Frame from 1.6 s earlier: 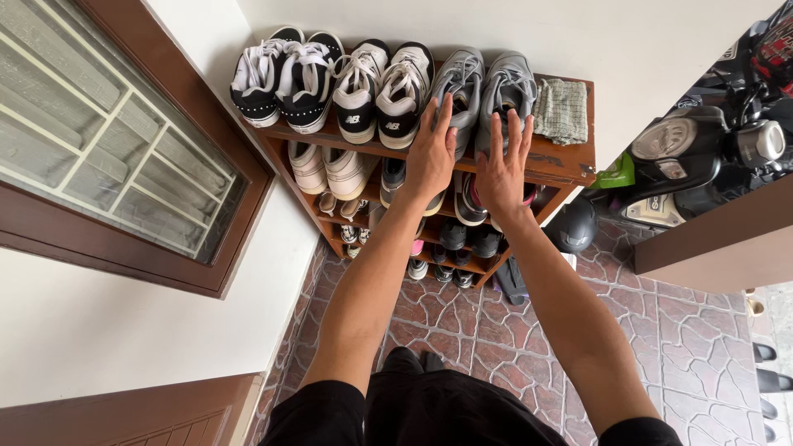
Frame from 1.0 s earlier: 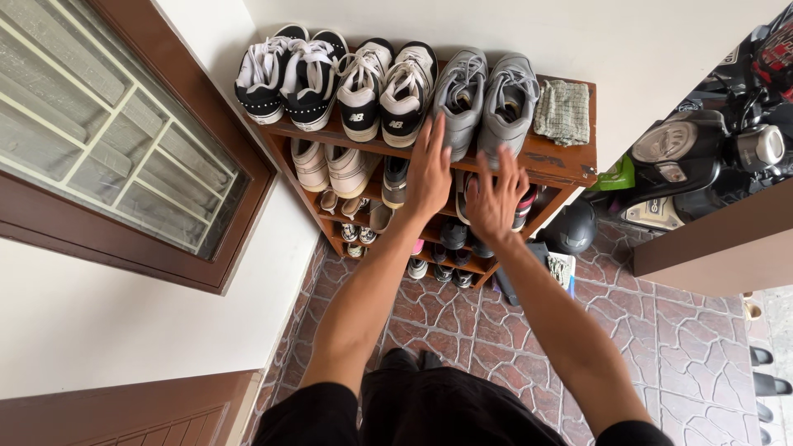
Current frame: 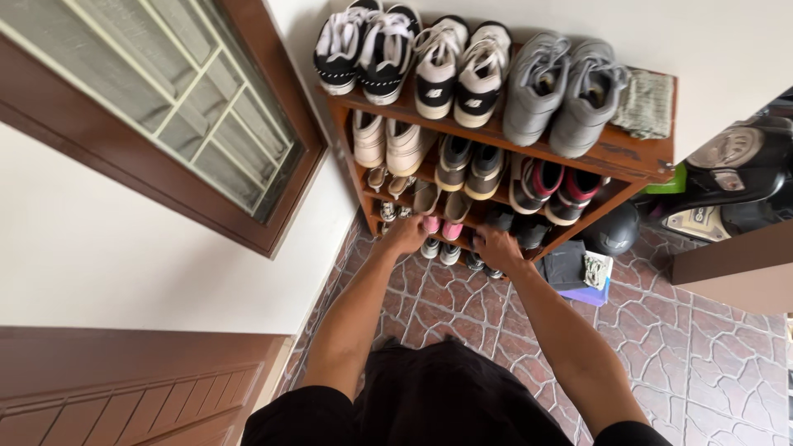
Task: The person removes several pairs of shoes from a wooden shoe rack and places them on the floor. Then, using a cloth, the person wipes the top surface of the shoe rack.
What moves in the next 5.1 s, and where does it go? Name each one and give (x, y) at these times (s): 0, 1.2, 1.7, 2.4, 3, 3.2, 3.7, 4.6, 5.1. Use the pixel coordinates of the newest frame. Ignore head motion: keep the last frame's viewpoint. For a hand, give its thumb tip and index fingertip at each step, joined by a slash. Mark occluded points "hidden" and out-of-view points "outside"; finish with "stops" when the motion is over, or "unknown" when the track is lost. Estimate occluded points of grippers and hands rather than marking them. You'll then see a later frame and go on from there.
black studded sneaker with white laces: (344, 46) (344, 46) (344, 46) (332, 35) (328, 41) (326, 41) (302, 47) (327, 169) (363, 263)
left hand: (426, 231)/(423, 224) (335, 274)/(338, 273) (303, 116)/(308, 113) (333, 59)/(327, 51) (331, 71)/(328, 64) (328, 72)/(324, 64) (308, 82)/(299, 73) (333, 201)/(321, 191) (370, 282)/(349, 280)
right hand: (476, 241)/(479, 230) (411, 272)/(414, 265) (351, 160)/(352, 147) (337, 104)/(335, 65) (334, 109)/(330, 83) (334, 115)/(329, 88) (326, 107)/(336, 80) (358, 198)/(364, 160) (393, 276)/(392, 237)

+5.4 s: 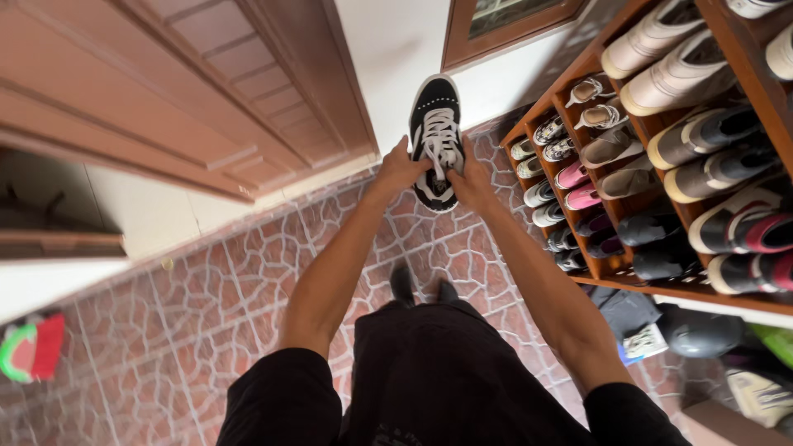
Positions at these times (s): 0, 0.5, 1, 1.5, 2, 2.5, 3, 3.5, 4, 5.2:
black studded sneaker with white laces: (436, 140) (397, 227) (351, 243) (342, 251) (329, 247) (327, 241) (327, 241) (329, 235) (353, 202) (353, 202)
left hand: (430, 163)/(414, 145) (394, 239)/(380, 221) (352, 254)/(340, 245) (342, 270)/(334, 259) (327, 263)/(320, 254) (324, 257)/(316, 247) (324, 257)/(318, 249) (327, 252)/(318, 243) (324, 251)/(314, 241) (372, 252)/(376, 258)
right hand: (453, 174)/(467, 137) (411, 245)/(417, 212) (363, 259)/(371, 235) (353, 265)/(358, 247) (339, 259)/(343, 245) (335, 254)/(340, 240) (336, 254)/(339, 241) (338, 248)/(342, 236) (350, 246)/(357, 235) (475, 247)/(478, 233)

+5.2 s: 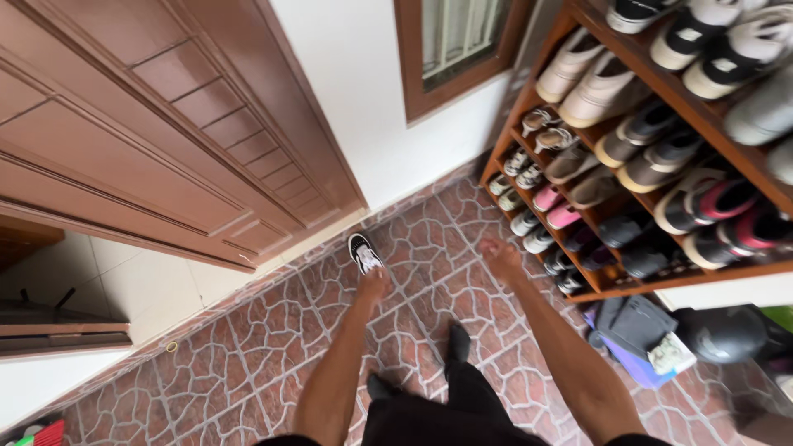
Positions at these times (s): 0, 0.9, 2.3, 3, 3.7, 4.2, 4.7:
black studded sneaker with white laces: (637, 12) (637, 12) (637, 12) outside outside outside (543, 6)
left hand: (387, 268)/(392, 273) (494, 110)/(495, 104) outside outside outside outside outside
right hand: (480, 247)/(480, 235) (579, 126)/(571, 124) outside outside outside outside outside

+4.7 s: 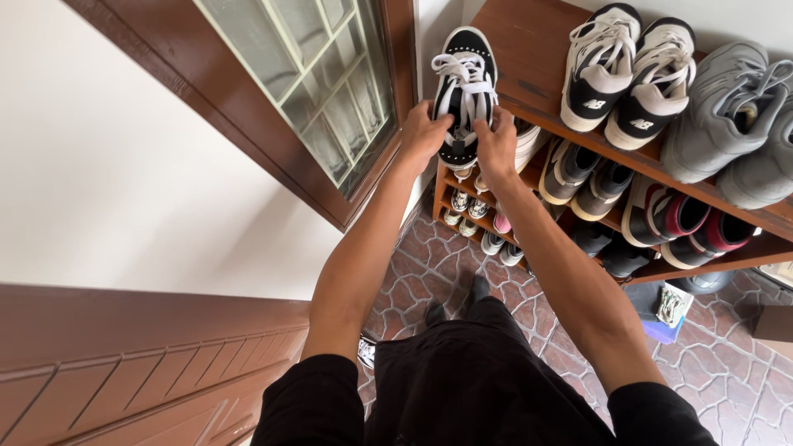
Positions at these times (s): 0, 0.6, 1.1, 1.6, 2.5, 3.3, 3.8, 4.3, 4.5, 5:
black studded sneaker with white laces: (465, 97) (441, 131) (446, 221) (430, 276) (400, 396) (377, 407) (373, 407) (368, 408) stops
left hand: (451, 119)/(444, 111) (444, 156)/(433, 145) (464, 262)/(449, 254) (453, 325)/(436, 319) outside/(404, 440) (388, 436)/(379, 430) (379, 429)/(367, 423) (373, 428)/(368, 429) stops
right hand: (478, 118)/(489, 106) (472, 162)/(479, 146) (491, 258)/(491, 237) (475, 314)/(471, 293) (432, 432)/(425, 407) (399, 423)/(395, 408) (390, 420)/(387, 407) (384, 415)/(381, 404) stops

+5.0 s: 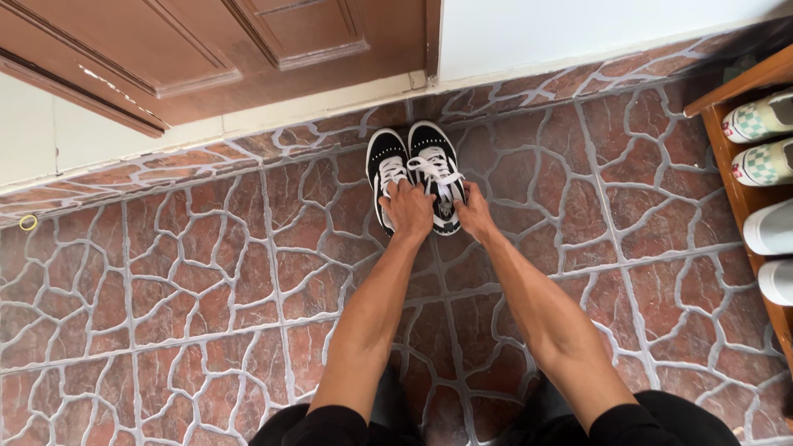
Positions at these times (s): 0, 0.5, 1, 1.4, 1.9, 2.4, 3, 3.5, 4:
left hand: (433, 198)/(423, 193) (438, 198)/(426, 190) (429, 178)/(428, 174) (485, 174)/(484, 171) outside/(792, 83) unknown
right hand: (456, 199)/(463, 182) (456, 198)/(467, 182) (486, 191)/(493, 184) (549, 187)/(544, 181) unknown

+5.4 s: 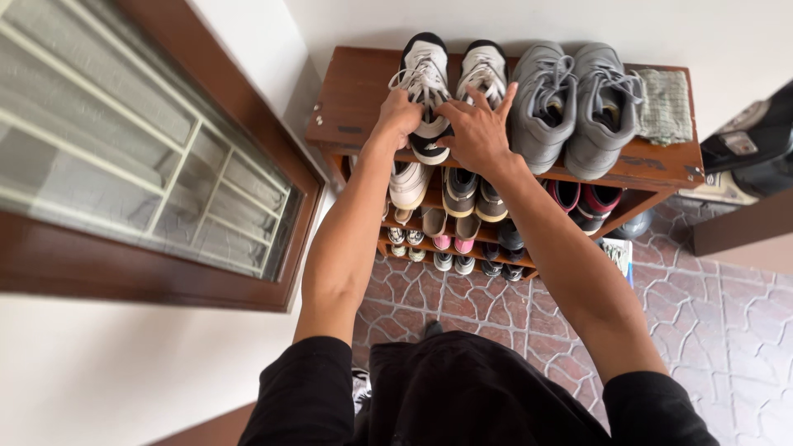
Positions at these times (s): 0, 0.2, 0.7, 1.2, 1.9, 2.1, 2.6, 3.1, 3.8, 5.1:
white and black New Balance sneaker: (425, 95) (425, 99) (410, 137) (414, 187) (416, 291) (408, 314) (398, 357) (398, 384) (408, 422) (402, 423)
left hand: (422, 105)/(419, 99) (419, 110)/(415, 104) (395, 136)/(390, 128) (415, 206)/(395, 190) (430, 315)/(403, 301) (424, 333)/(396, 323) (413, 370)/(393, 361) (413, 398)/(396, 391) (419, 432)/(409, 428) (411, 435)/(407, 436)
right hand: (444, 147)/(440, 112) (442, 152)/(438, 115) (435, 141)/(431, 113) (437, 201)/(439, 173) (442, 307)/(435, 289) (433, 325)/(425, 310) (416, 361)/(405, 341) (418, 387)/(408, 372) (422, 422)/(414, 411) (413, 425)/(408, 413)

